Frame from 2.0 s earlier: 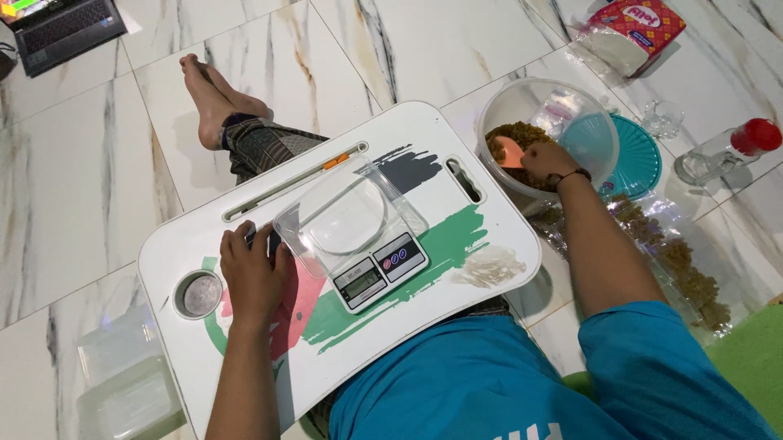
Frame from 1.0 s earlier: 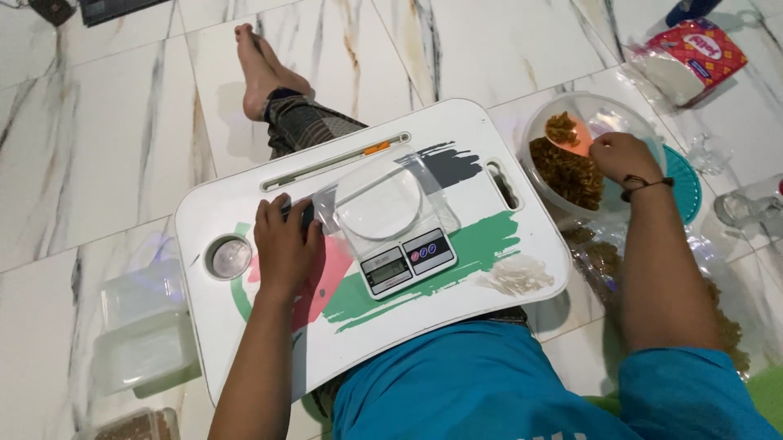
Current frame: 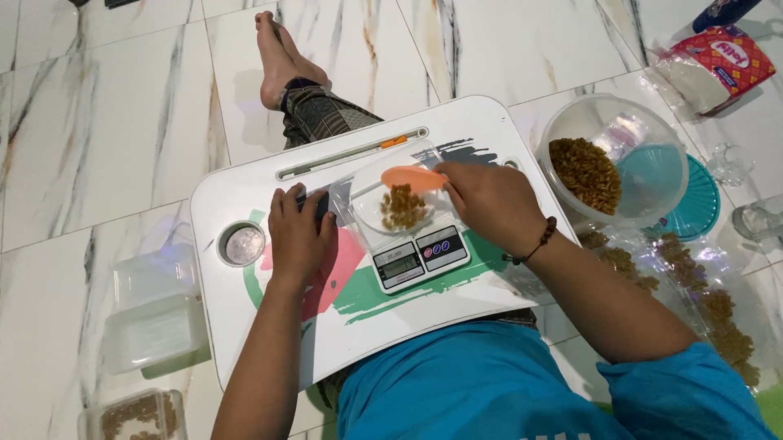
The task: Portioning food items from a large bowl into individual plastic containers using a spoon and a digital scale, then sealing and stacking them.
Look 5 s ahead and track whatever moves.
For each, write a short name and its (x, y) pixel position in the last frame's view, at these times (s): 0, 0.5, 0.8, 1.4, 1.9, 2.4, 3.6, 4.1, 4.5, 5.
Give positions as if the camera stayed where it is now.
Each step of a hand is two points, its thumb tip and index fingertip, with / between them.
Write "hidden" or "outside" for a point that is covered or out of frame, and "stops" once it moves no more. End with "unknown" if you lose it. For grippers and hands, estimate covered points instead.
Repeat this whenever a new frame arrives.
orange plastic spoon: (422, 180) (558, 107) (599, 146) (559, 196) (572, 164) (579, 152) (459, 154) (523, 124) (561, 127) (558, 198)
right hand: (453, 185)/(439, 170) (580, 131)/(580, 109) (621, 168)/(619, 150) (572, 192)/(579, 212) (593, 169)/(591, 190) (599, 157)/(599, 167) (501, 171)/(486, 150) (559, 151)/(553, 128) (595, 159)/(588, 136) (573, 204)/(571, 206)

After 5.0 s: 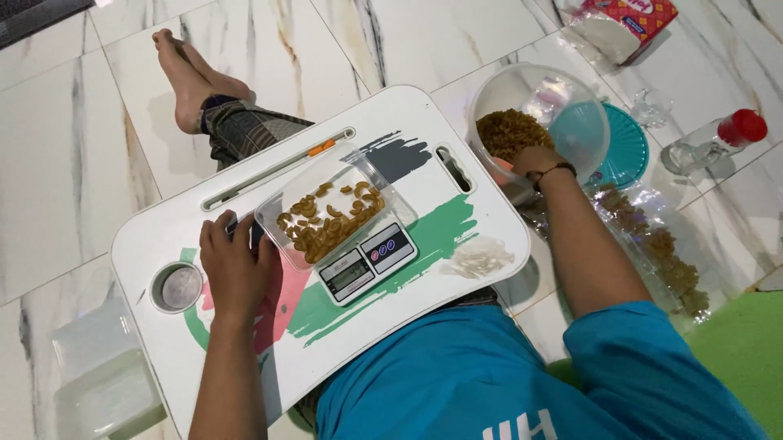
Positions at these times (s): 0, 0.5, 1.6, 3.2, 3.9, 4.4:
orange plastic spoon: (504, 165) (506, 164) (437, 115) (455, 119) (491, 148) (517, 170)
right hand: (519, 168)/(518, 170) (521, 157)/(520, 163) (474, 131)/(462, 119) (493, 134)/(482, 124) (498, 134)/(497, 124) (384, 187)/(376, 167)

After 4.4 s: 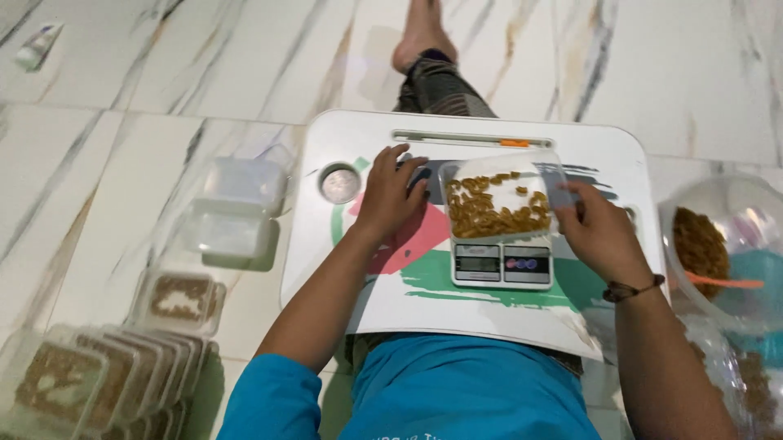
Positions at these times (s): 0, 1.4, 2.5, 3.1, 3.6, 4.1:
clear plastic container: (502, 198) (405, 244) (404, 243) (399, 246) stops
clear plastic lid: (243, 185) (264, 179) (397, 226) (393, 234) (393, 240) (391, 241)
left hand: (423, 184)/(421, 162) (281, 201)/(284, 197) (346, 230)/(350, 226) (341, 224)/(333, 199) (343, 229)/(342, 214) (340, 225)/(343, 214)
right hand: (561, 212)/(561, 190) (485, 240)/(489, 207) (475, 243)/(468, 206) (450, 234)/(437, 209) (455, 246)/(439, 214) (452, 253)/(432, 223)

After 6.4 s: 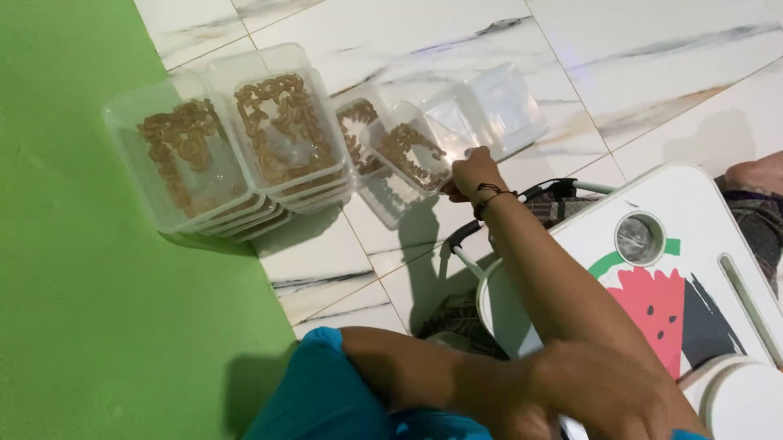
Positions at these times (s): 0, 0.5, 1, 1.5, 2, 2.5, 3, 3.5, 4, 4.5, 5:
clear plastic container: (410, 152) (373, 128) (368, 124) (389, 157) stops
clear plastic lid: (410, 148) (373, 125) (368, 120) (389, 154) stops
clear plastic container: (454, 126) (454, 126) (454, 126) (454, 126) (472, 141) (464, 144) (670, 248) (720, 417) (703, 398) (664, 351) (654, 334)
left hand: outside (441, 151)/(437, 138) (420, 160)/(407, 143) (448, 195)/(443, 167) (500, 204)/(496, 188) (499, 195)/(499, 188) (735, 311)/(743, 325) (769, 397)/outside (748, 373)/outside (734, 363)/outside (734, 360)/outside
right hand: (461, 168)/(469, 158) (441, 169)/(443, 153) (496, 200)/(493, 169) (705, 379)/(714, 330) outside/(694, 421) outside/(607, 429) outside outside outside outside outside

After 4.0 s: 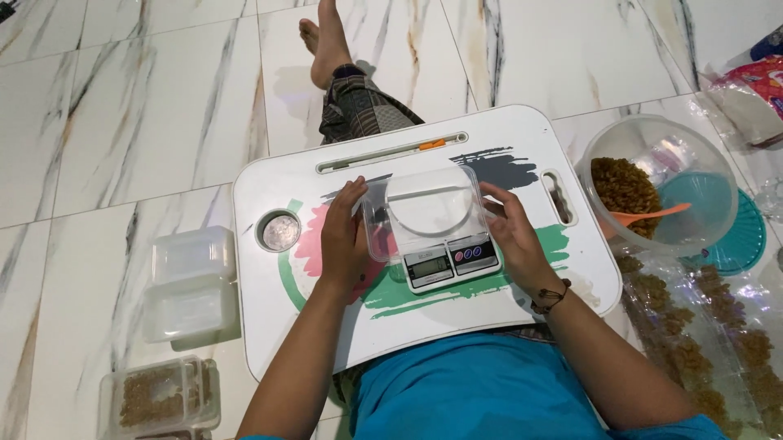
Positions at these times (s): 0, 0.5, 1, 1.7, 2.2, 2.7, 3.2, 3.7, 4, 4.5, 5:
orange plastic spoon: (639, 218) (639, 218) (605, 219) (593, 231) (611, 178) (629, 171) (521, 178) (454, 191) (500, 157) (643, 163) (622, 199)
clear plastic container: (423, 213) (410, 211) (404, 210) (404, 211) (401, 208) (411, 210) (424, 211) (426, 208) (431, 214) (429, 196) (432, 194)
left hand: (362, 211)/(369, 184) (358, 214)/(361, 180) (355, 214)/(357, 180) (354, 214)/(356, 185) (355, 211)/(354, 180) (359, 212)/(356, 183) (364, 212)/(366, 182) (373, 250)/(378, 184) (412, 278)/(383, 180) (414, 238)/(373, 174) (415, 241)/(379, 176)
right hand: (495, 217)/(483, 186) (591, 175)/(619, 148) (634, 220)/(636, 218) (616, 226)/(620, 238) (638, 190)/(644, 212) (664, 184)/(664, 199) (577, 186)/(557, 181) (493, 198)/(477, 181) (542, 174)/(530, 154) (673, 191)/(670, 180) (648, 215)/(646, 209)

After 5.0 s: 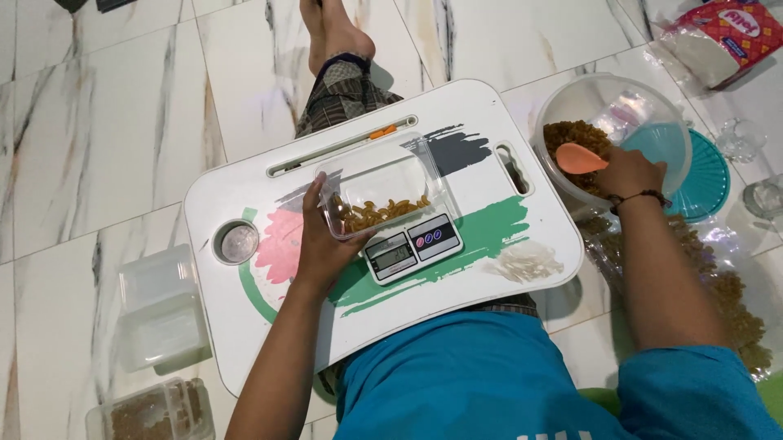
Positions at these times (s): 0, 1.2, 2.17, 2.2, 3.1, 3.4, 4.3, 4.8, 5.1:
orange plastic spoon: (584, 160) (564, 169) (566, 116) (555, 115) (517, 96) (590, 107) (562, 153) (574, 135) (597, 116)
left hand: (373, 237)/(323, 178) (271, 213)/(250, 188) (292, 202)/(289, 186) (292, 202)/(289, 186) (291, 203)/(290, 185) (290, 205)/(288, 188) (283, 205)/(284, 186) (281, 204)/(278, 189) (293, 201)/(289, 184)
right hand: (609, 172)/(607, 166) (588, 164)/(584, 174) (605, 132)/(599, 129) (596, 131)/(590, 128) (555, 116)/(548, 102) (618, 130)/(616, 120) (595, 152)/(589, 164) (610, 142)/(608, 145) (634, 123)/(637, 126)

